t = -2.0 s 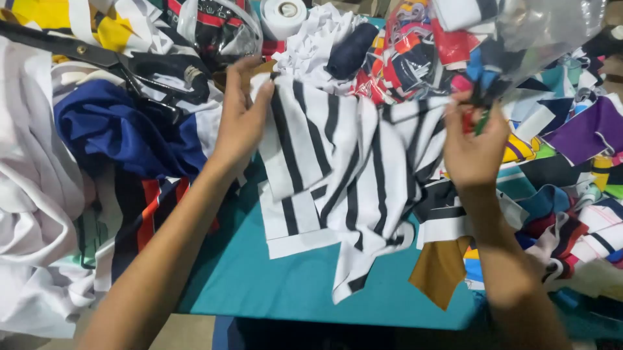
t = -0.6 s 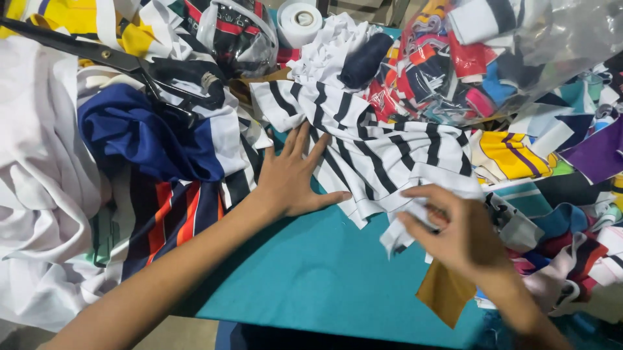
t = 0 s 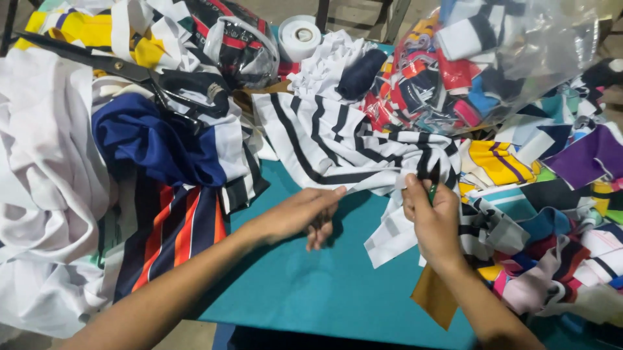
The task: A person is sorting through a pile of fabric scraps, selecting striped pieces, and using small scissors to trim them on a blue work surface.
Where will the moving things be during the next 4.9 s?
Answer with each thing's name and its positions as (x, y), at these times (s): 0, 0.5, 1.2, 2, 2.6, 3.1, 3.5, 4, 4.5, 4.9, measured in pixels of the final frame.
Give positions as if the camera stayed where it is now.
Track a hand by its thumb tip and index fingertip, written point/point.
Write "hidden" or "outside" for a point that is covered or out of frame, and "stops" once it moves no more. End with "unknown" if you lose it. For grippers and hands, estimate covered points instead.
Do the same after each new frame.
white fabric with black stripes: (362, 156) (359, 157) (360, 169) (361, 167) (366, 168) (362, 159) (369, 166) (366, 156) stops
small red and green thread snips: (429, 185) (418, 195) (370, 139) (404, 178) (350, 145) (400, 184) (393, 196) (410, 207) (397, 218) (401, 225)
left hand: (343, 187)/(330, 219) (321, 167)/(289, 147) (365, 239)/(380, 213) (353, 231)/(353, 190) (350, 218)/(352, 205) (343, 212)/(337, 178) (356, 239)/(365, 212) (360, 205)/(356, 194) (350, 212)/(359, 198) (363, 213)/(362, 196)
right hand: (411, 175)/(408, 201) (409, 177)/(382, 172) (360, 145)/(341, 158) (396, 181)/(401, 167) (347, 154)/(355, 142) (381, 182)/(383, 181) (387, 203)/(395, 195) (386, 203)/(389, 197) (380, 214)/(377, 213) (384, 231)/(373, 204)

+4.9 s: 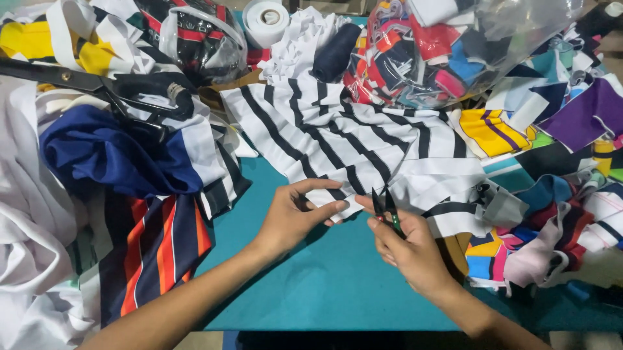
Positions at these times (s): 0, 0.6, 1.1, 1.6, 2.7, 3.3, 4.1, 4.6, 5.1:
small red and green thread snips: (388, 214) (392, 221) (374, 250) (373, 246) (371, 239) stops
left hand: (346, 206)/(344, 188) (348, 208)/(354, 188) (344, 205)/(348, 168) (347, 214)/(351, 175) (350, 224)/(356, 185) stops
right hand: (370, 222)/(357, 194) (374, 227)/(360, 200) (369, 233)/(345, 219) (371, 231)/(347, 227) (367, 235)/(360, 256) (367, 235)/(350, 244) (365, 236)/(359, 256) (366, 236)/(366, 259) (364, 237)/(359, 257)

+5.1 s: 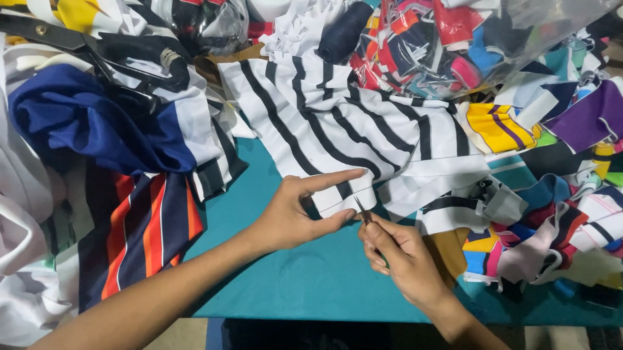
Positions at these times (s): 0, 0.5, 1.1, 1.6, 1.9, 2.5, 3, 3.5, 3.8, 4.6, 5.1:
right hand: (367, 226)/(360, 246) (370, 224)/(349, 232) (369, 226)/(346, 220) (369, 223)/(370, 251) (368, 225)/(368, 251) (369, 224)/(370, 252) (369, 224)/(369, 250) (371, 224)/(370, 252) stops

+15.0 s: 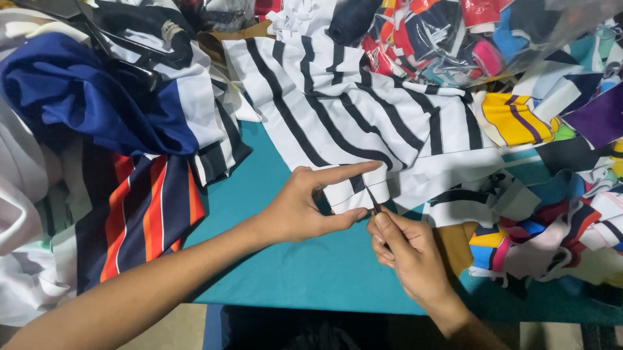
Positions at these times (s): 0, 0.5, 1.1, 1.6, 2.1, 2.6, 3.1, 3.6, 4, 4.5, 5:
white fabric with black stripes: (357, 122) (357, 123) (358, 122) (357, 121) (361, 121) (337, 76) (367, 104) (366, 108) (359, 114) (356, 113) (354, 109)
small red and green thread snips: (379, 214) (379, 214) (378, 213) (379, 212) (409, 186) (388, 25) (439, 118) (456, 145) (450, 141) (448, 157) (420, 174)
left hand: (365, 215)/(378, 165) (366, 215)/(377, 164) (365, 215)/(377, 166) (364, 212)/(376, 161) (368, 203)/(381, 159) (316, 116)/(319, 80) (395, 159)/(388, 113) (388, 148)/(385, 116) (392, 175)/(401, 143) (398, 176)/(404, 126) (382, 166)/(378, 138)
right hand: (379, 216)/(378, 244) (379, 216)/(378, 242) (379, 216)/(377, 244) (378, 216)/(377, 244) (385, 192)/(386, 203) (360, 42)/(373, 63) (415, 125)/(421, 132) (427, 151)/(436, 157) (426, 140)/(435, 135) (413, 169)/(423, 152) (384, 181)/(392, 171)

